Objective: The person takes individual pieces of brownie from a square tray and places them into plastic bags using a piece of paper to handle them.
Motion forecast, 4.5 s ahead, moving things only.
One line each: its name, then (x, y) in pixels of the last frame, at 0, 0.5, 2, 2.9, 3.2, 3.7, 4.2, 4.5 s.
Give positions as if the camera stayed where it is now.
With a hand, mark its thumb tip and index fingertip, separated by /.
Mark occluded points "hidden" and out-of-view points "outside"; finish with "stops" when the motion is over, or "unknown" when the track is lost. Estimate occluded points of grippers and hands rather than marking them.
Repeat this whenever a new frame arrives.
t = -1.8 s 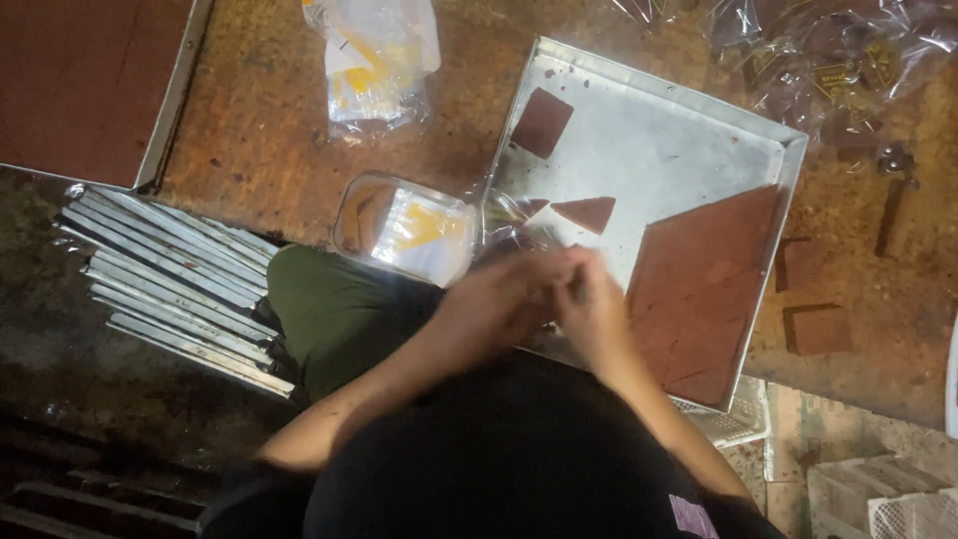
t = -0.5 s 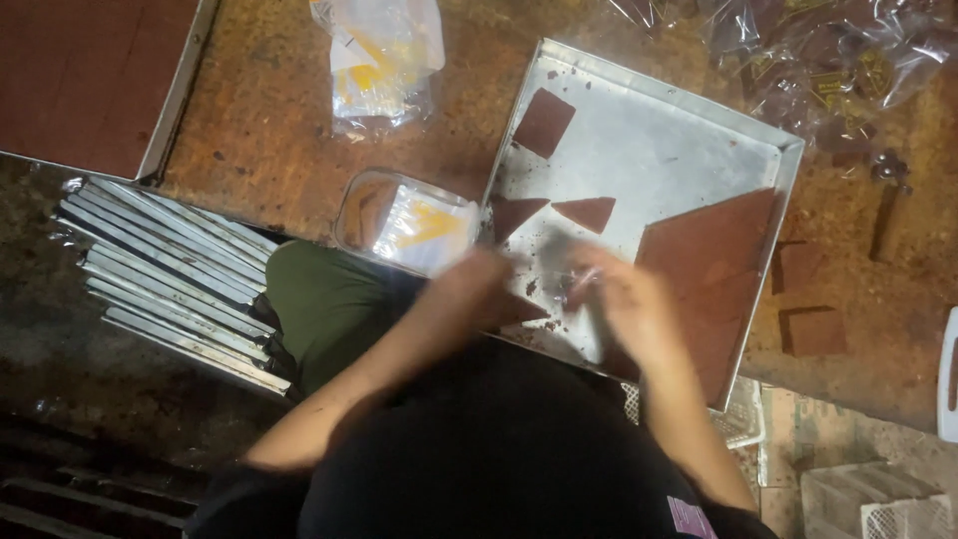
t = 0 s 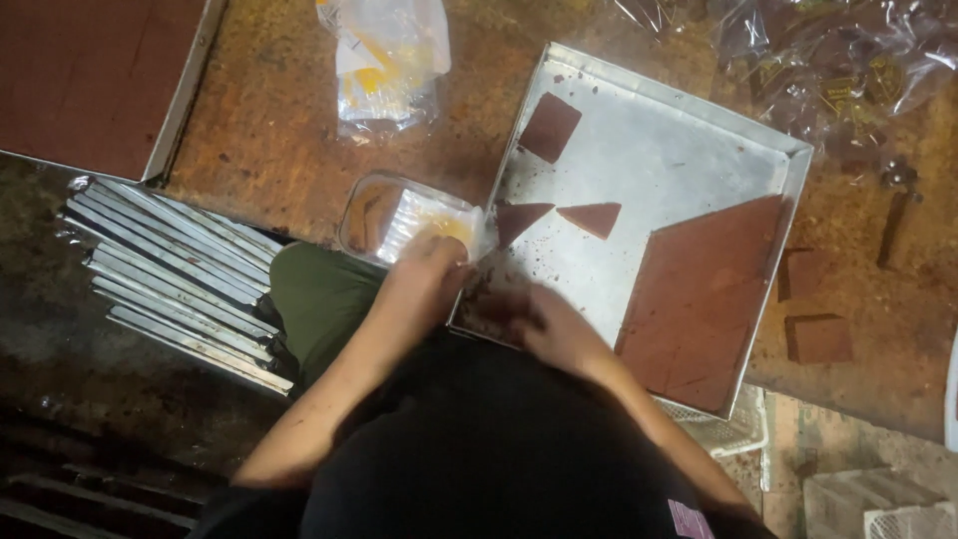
triangular brownie piece: (501, 308) (489, 257) hidden hidden hidden hidden hidden hidden
triangular brownie piece: (593, 219) (593, 219) (593, 219) (542, 238) hidden hidden hidden hidden
square brownie piece: (549, 127) (549, 127) (549, 127) (549, 127) (549, 127) (512, 237) (499, 253) hidden
clear plastic bag: (454, 235) (473, 250) hidden hidden hidden hidden hidden hidden
clear plastic bag: hidden hidden (446, 231) (536, 234) hidden hidden hidden hidden
clear plastic bag: hidden hidden hidden hidden (448, 247) (466, 244) (496, 241) hidden
left hand: (467, 270)/(462, 263) (466, 262)/(486, 220) (455, 274)/(462, 260) (509, 294)/(529, 271) (466, 284)/(462, 272) (459, 255)/(487, 221) (520, 318)/(555, 286) (458, 269)/(452, 239)
right hand: (496, 332)/(482, 308) (501, 287)/(493, 261) (630, 194)/(634, 138) (562, 246)/(538, 223) (585, 113)/(599, 92) (518, 250)/(520, 220) (532, 279)/(534, 205) (630, 185)/(679, 144)

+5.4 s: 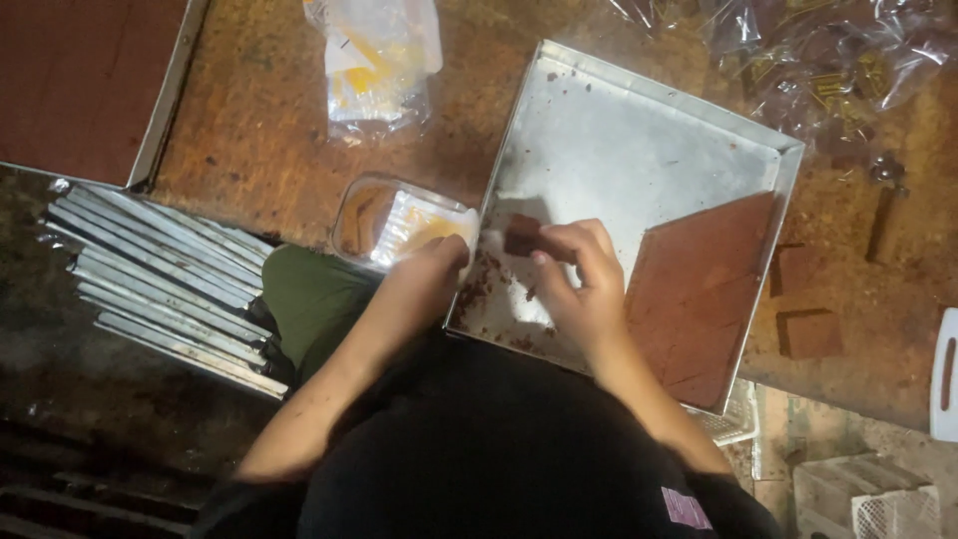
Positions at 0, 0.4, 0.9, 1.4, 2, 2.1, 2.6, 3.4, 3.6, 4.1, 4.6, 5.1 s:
triangular brownie piece: (522, 235) (529, 282) hidden hidden hidden hidden hidden hidden hidden hidden hidden hidden
triangular brownie piece: hidden hidden hidden (641, 196) (532, 249) (524, 263) (539, 248) (539, 248) (529, 252) (525, 274) hidden hidden
triangular brownie piece: hidden hidden hidden hidden (545, 298) (545, 298) (545, 298) (545, 298) (545, 298) (545, 299) (544, 300) (530, 284)
clear plastic bag: (452, 232) (488, 222) hidden hidden hidden hidden hidden hidden hidden hidden hidden hidden
clear plastic bag: hidden hidden hidden hidden hidden hidden hidden (446, 232) (465, 239) (486, 223) hidden hidden
clear plastic bag: hidden hidden hidden hidden hidden hidden hidden hidden hidden hidden (450, 239) (489, 239)
left hand: (464, 269)/(462, 259) (507, 291)/(536, 268) (454, 246)/(457, 242) (457, 254)/(453, 246) (460, 271)/(456, 252) (469, 273)/(462, 248) (460, 280)/(464, 271) (454, 275)/(461, 261) (470, 270)/(461, 271) (508, 283)/(533, 256) (467, 275)/(459, 269) (506, 286)/(527, 239)
right hand: (542, 251)/(545, 232) (525, 310)/(523, 274) (686, 224)/(740, 206) (671, 171)/(702, 175) (557, 264)/(547, 247) (553, 257)/(517, 236) (583, 261)/(561, 226) (600, 224)/(609, 181) (528, 273)/(549, 252) (520, 295)/(516, 261) (579, 280)/(559, 259) (525, 304)/(525, 261)

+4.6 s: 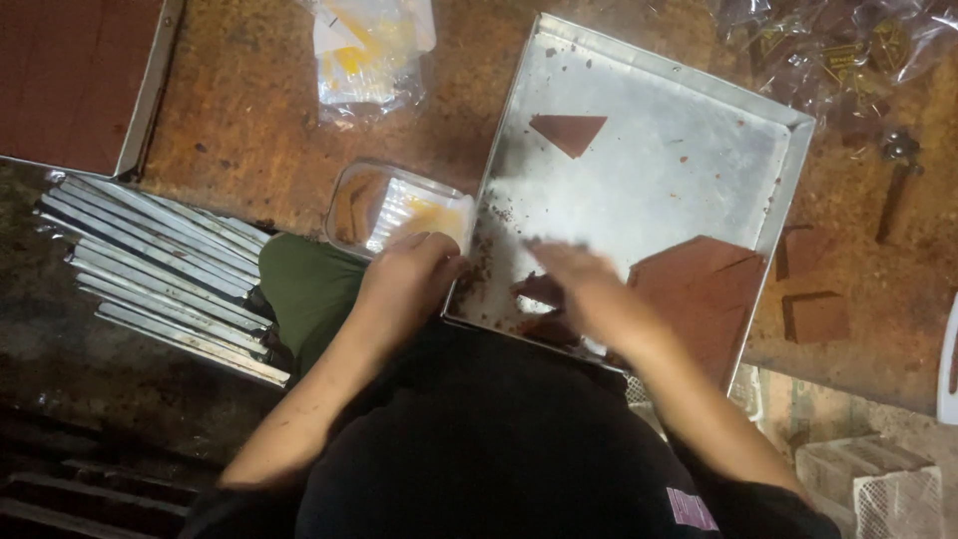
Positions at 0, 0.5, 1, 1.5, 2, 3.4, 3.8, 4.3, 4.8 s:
triangular brownie piece: (540, 289) (525, 274) hidden hidden hidden hidden hidden hidden hidden
triangular brownie piece: (551, 329) (551, 329) (552, 337) (489, 258) hidden hidden hidden hidden hidden
brownie piece: hidden hidden hidden hidden hidden (693, 275) (523, 285) hidden hidden
clear plastic bag: (443, 228) (483, 228) hidden hidden hidden hidden hidden hidden hidden
left hand: (461, 264)/(453, 258) (500, 276)/(521, 227) (462, 269)/(455, 258) (459, 252)/(481, 215) (445, 283)/(454, 275) (455, 256)/(458, 249) (499, 290)/(524, 253) (513, 313)/(523, 290) (518, 319)/(519, 304)
right hand: (576, 268)/(556, 247) (520, 294)/(520, 250) (573, 319)/(535, 281) (513, 280)/(495, 250) (653, 135)/(659, 78) (689, 282)/(693, 261) (534, 316)/(516, 263) (699, 315)/(765, 274) (645, 345)/(646, 333)

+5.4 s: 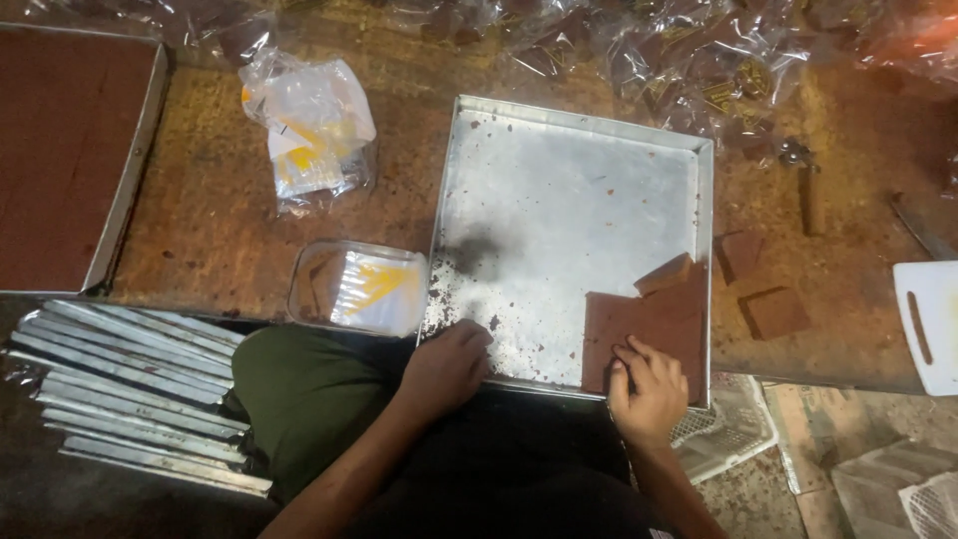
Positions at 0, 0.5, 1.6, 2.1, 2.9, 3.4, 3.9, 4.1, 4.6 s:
brownie piece: hidden hidden (476, 285) (452, 287) hidden hidden hidden hidden hidden
triangular brownie piece: hidden hidden hidden hidden hidden hidden (505, 260) (440, 285) hidden
clear plastic bag: hidden hidden hidden hidden (405, 293) (455, 286) hidden hidden hidden
left hand: (487, 359)/(487, 346) (484, 357)/(486, 344) (422, 312)/(406, 286) (406, 307)/(421, 282) (401, 310)/(407, 305) (468, 350)/(497, 326) (411, 310)/(417, 307) (412, 308)/(424, 273) (414, 315)/(415, 292)
right hand: (620, 364)/(617, 347) (645, 368)/(660, 344) (502, 281)/(507, 258) (478, 291)/(468, 278) (464, 312)/(450, 289) (503, 307)/(482, 274) (522, 278)/(514, 251) (477, 303)/(454, 283) (592, 242)/(576, 233)

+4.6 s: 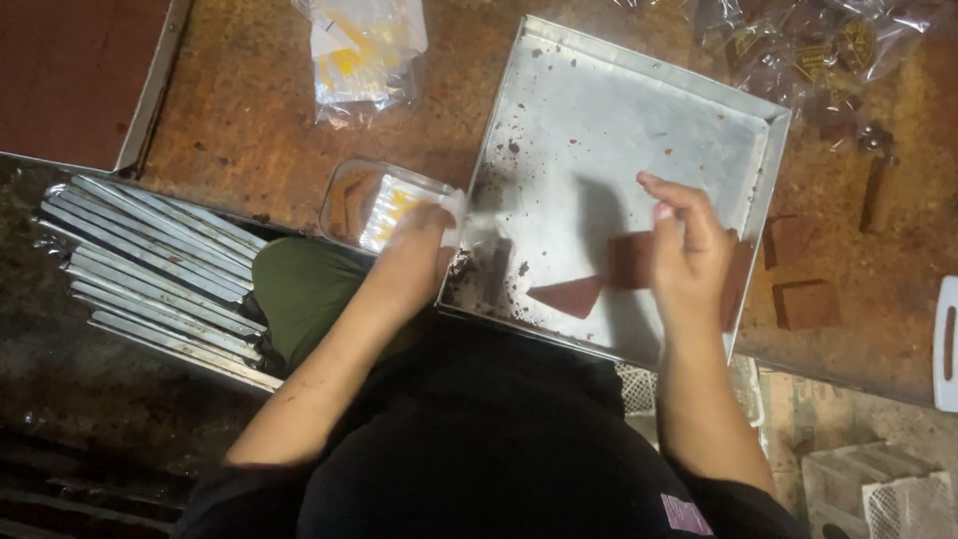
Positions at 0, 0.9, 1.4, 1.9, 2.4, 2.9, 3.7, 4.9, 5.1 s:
triangular brownie piece: (569, 295) (572, 291) (538, 258) hidden hidden hidden hidden hidden hidden
square brownie piece: (632, 260) (632, 260) (632, 260) (632, 260) (632, 260) (586, 266) (569, 225) (508, 284) (508, 288)
clear plastic bag: hidden (465, 235) (499, 232) hidden hidden hidden hidden hidden hidden
clear plastic bag: hidden hidden hidden hidden hidden hidden hidden (431, 223) (456, 231)
left hand: (449, 248)/(454, 224) (436, 260)/(461, 216) (504, 312)/(550, 276) (449, 244)/(445, 242) (442, 248)/(448, 240) (448, 243)/(454, 235) (497, 289)/(510, 274) (442, 238)/(441, 225) (441, 242)/(465, 221)
right hand: (661, 203)/(646, 189) (566, 322)/(557, 299) (534, 264)/(548, 251) (508, 313)/(507, 220) (711, 240)/(767, 183) (579, 280)/(601, 256) (585, 241)/(586, 231) (505, 293)/(500, 258) (499, 310)/(491, 285)

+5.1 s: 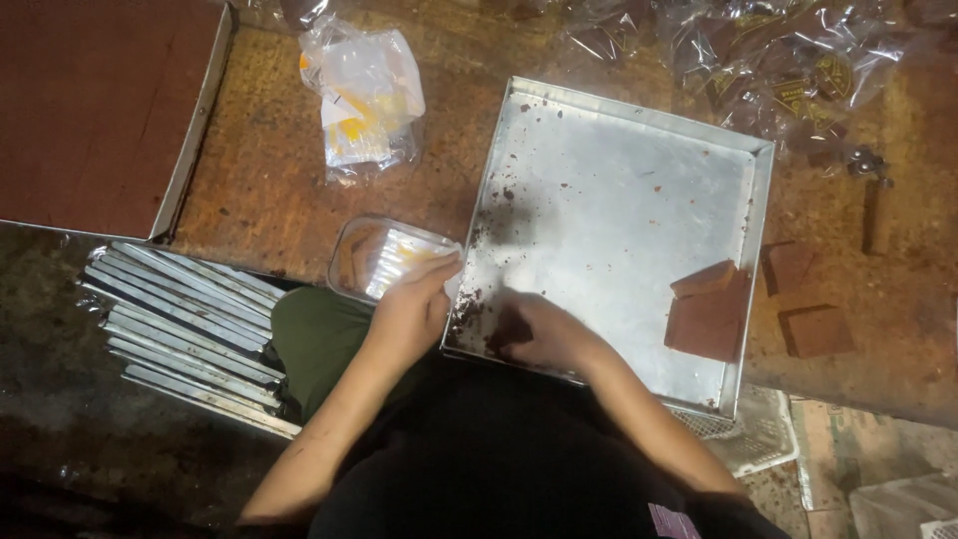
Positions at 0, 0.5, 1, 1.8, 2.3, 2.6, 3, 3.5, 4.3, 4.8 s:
brownie slab: (705, 325) (705, 325) (705, 325) (705, 325) (705, 325) (656, 345) (560, 344) (550, 357) (568, 338) hidden
square brownie piece: (509, 328) (515, 292) hidden hidden hidden hidden hidden hidden hidden hidden
brownie wedge: (704, 279) (704, 279) (708, 281) (545, 303) (582, 344) hidden hidden hidden hidden hidden
clear plastic bag: (455, 277) (513, 281) hidden hidden hidden hidden hidden hidden hidden hidden
clear plastic bag: hidden hidden (441, 274) (436, 275) (576, 338) hidden hidden hidden hidden hidden
clear plastic bag: hidden hidden hidden hidden hidden (427, 267) (428, 273) (479, 279) hidden hidden
left hand: (441, 288)/(463, 267) (527, 359)/(556, 332) (455, 303)/(445, 308) (432, 291)/(450, 267) (488, 317)/(502, 304) (437, 305)/(437, 301) (434, 284)/(428, 281) (466, 316)/(483, 288) (450, 296)/(448, 299) (454, 294)/(473, 253)
right hand: (500, 350)/(492, 326) (537, 308)/(545, 287) (747, 305)/(730, 249) (543, 317)/(557, 295) (593, 338)/(556, 322) (692, 338)/(697, 324) (576, 346)/(572, 310) (585, 318)/(598, 296) (572, 379)/(578, 326) (631, 266)/(631, 264)

